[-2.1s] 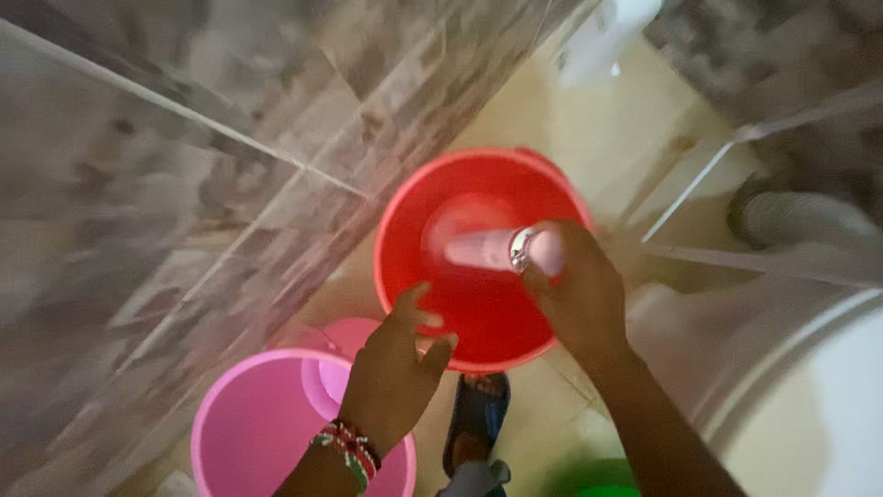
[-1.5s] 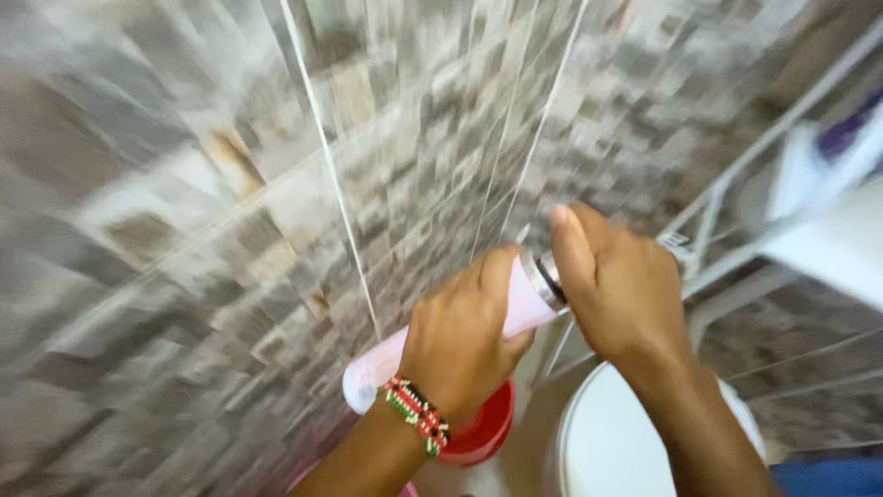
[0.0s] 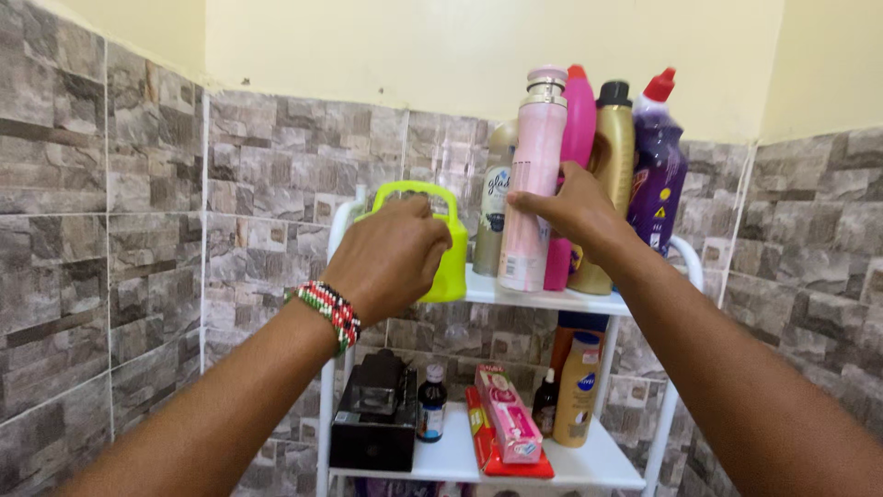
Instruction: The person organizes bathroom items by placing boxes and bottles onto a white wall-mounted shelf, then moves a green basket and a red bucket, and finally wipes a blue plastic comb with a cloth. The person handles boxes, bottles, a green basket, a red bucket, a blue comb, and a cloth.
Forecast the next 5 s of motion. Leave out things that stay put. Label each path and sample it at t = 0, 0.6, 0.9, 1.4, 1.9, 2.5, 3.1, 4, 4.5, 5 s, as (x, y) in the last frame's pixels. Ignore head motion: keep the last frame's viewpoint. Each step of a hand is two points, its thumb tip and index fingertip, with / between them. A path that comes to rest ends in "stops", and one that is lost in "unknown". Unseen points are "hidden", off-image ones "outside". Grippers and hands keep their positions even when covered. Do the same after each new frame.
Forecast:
pink spray bottle with silver collar: (533, 182) (518, 198) (518, 197) (518, 197) (513, 199) (511, 201) hidden hidden hidden hidden
left hand: (436, 250)/(435, 251) (434, 251)/(436, 241) (434, 251)/(433, 244) (432, 252)/(431, 246) (420, 258)/(424, 243) (377, 312)/(387, 293) outside outside unknown
right hand: (511, 199)/(545, 182) (497, 214)/(533, 194) (496, 217)/(539, 195) (497, 234)/(542, 203) (488, 237)/(544, 197) (525, 247)/(563, 201) outside outside outside outside

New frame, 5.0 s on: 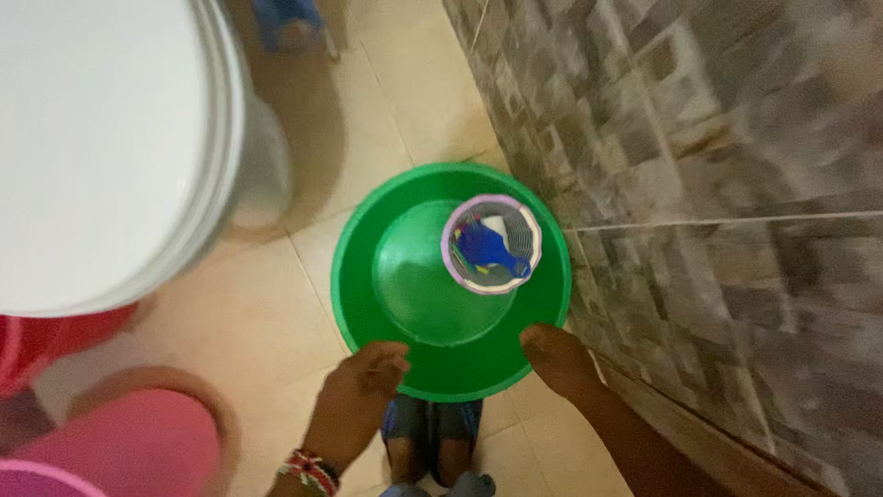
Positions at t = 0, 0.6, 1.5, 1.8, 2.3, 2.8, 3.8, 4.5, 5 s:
small lilac plastic basket: (491, 244) (491, 244) (467, 322) (476, 331) (251, 494) hidden hidden outside outside
blue plastic comb: (487, 247) (487, 247) (461, 326) (463, 317) outside hidden hidden hidden hidden
left hand: (396, 362)/(400, 352) (382, 323)/(378, 325) (399, 292)/(404, 288) (433, 323)/(451, 335) (303, 414)/(341, 416) unknown
right hand: (528, 345)/(531, 345) (502, 286)/(488, 254) (472, 321)/(458, 328) (478, 320)/(463, 312) (501, 407)/(473, 298) unknown

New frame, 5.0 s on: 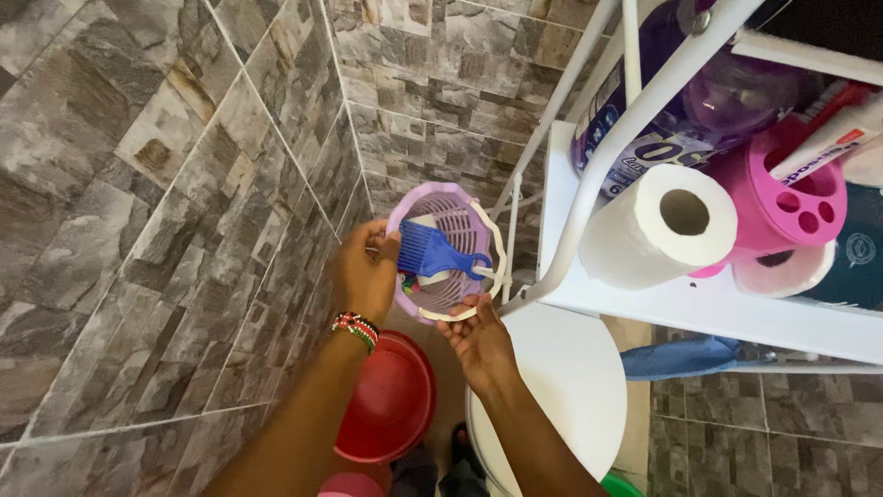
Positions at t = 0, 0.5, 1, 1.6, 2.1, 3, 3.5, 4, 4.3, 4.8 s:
small lilac plastic basket: (443, 253) (424, 276) (431, 298) (439, 316) (453, 270) (460, 230) stops
blue plastic comb: (436, 254) (424, 277) (428, 302) (444, 318) (455, 287) (449, 261) (449, 261) (449, 261) (449, 261) hidden
left hand: (395, 236)/(389, 229) (375, 282)/(365, 276) (391, 300)/(390, 311) (384, 326)/(379, 334) (385, 300)/(399, 293) outside outside outside outside outside
right hand: (490, 295)/(468, 303) (480, 299)/(460, 312) (473, 308)/(459, 328) (472, 329)/(458, 345) (463, 287)/(456, 295) (446, 450)/(434, 435) outside outside outside (379, 494)/(376, 493)

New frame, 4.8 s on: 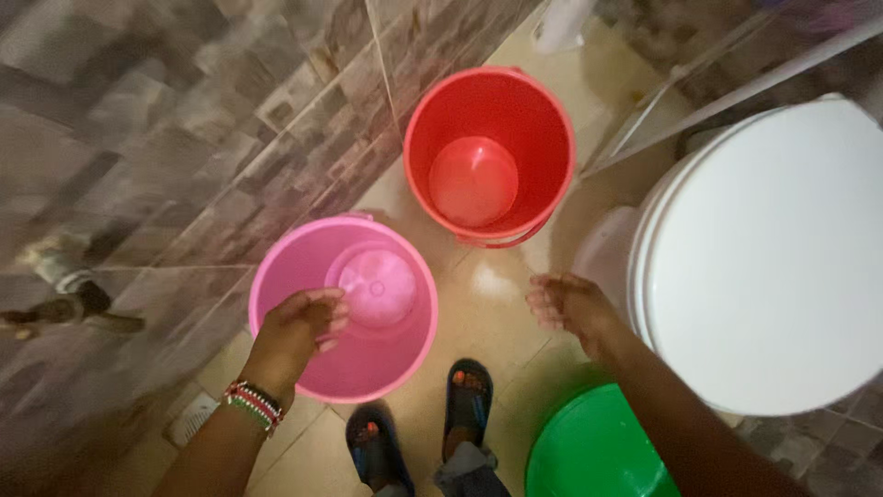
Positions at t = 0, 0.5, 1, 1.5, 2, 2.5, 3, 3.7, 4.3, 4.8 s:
red plastic bucket: (488, 155) (450, 166) (475, 177) (513, 141) (438, 285) (315, 314) (337, 323) (370, 312) (384, 304) (404, 289)
left hand: (324, 308)/(341, 298) (341, 316)/(355, 311) (323, 345)/(336, 342) (306, 331)/(325, 288) (260, 388)/(282, 356) (183, 367)/(163, 355) (262, 399)/(232, 365) (233, 399)/(244, 370) (303, 380)/(314, 357) (283, 387)/(305, 370)
right hand: (549, 287)/(538, 287) (497, 232)/(492, 233) (518, 255)/(516, 249) (586, 271)/(577, 260) (565, 367)/(534, 346) (454, 357)/(445, 349) (469, 351)/(462, 342) (481, 331)/(477, 318) (490, 351)/(501, 340) (495, 332)/(492, 341)

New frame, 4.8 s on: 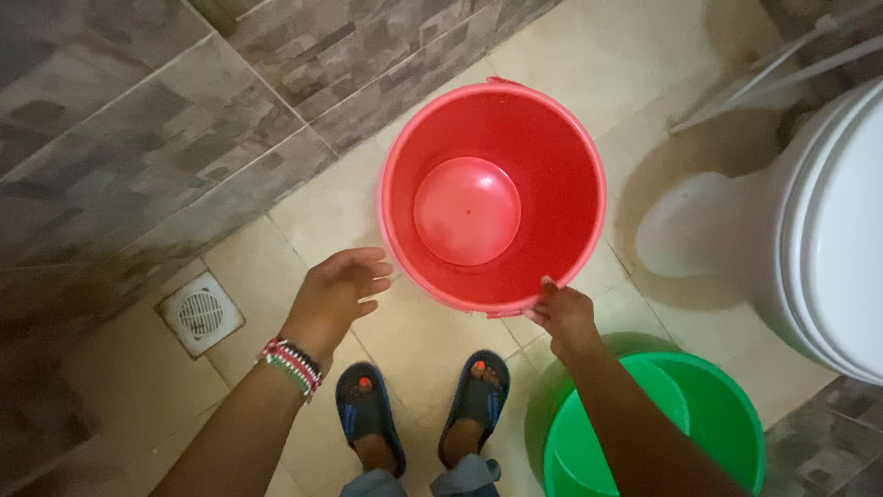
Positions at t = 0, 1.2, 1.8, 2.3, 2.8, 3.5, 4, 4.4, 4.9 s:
red plastic bucket: (491, 196) (188, 265) stops
green plastic basin: (653, 433) (653, 433) (653, 433) (653, 433) (596, 285) (579, 402) (621, 439) (638, 320) (605, 175)
left hand: (365, 265)/(381, 259) (460, 378)/(472, 355) (490, 413)/(497, 396) (491, 365)/(499, 351) (509, 375)/(515, 365) (474, 373)/(440, 340) (541, 367)/(510, 333) (421, 305)/(427, 280) (382, 322)/(383, 311)
right hand: (544, 278)/(537, 288) (660, 404)/(649, 396) (663, 397)/(649, 389) (628, 397)/(633, 394) (626, 392)/(617, 388) outside (652, 496)/(633, 488) (733, 422)/(713, 421) (692, 306)/(689, 301)

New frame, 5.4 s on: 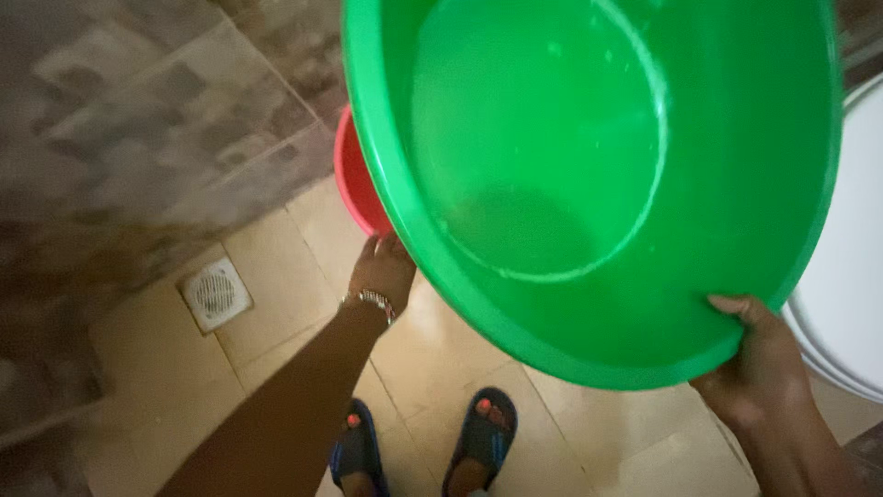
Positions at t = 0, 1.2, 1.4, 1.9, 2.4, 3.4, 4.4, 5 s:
red plastic bucket: (359, 173) (363, 259) hidden hidden hidden hidden hidden hidden
green plastic basin: (586, 159) (642, 257) (535, 272) (480, 225) (483, 228) (474, 160) (454, 419) (454, 419)
left hand: (401, 275)/(409, 248) (220, 288)/(234, 273) (143, 244)/(186, 235) (193, 321)/(207, 293) (240, 371)/(210, 332) (339, 315)/(275, 288) outside/(199, 474) unknown
right hand: (717, 300)/(702, 282) (729, 440)/(718, 407) (656, 453)/(641, 417) (621, 385)/(603, 375) (737, 376)/(657, 358) (694, 254)/(701, 211) outside unknown

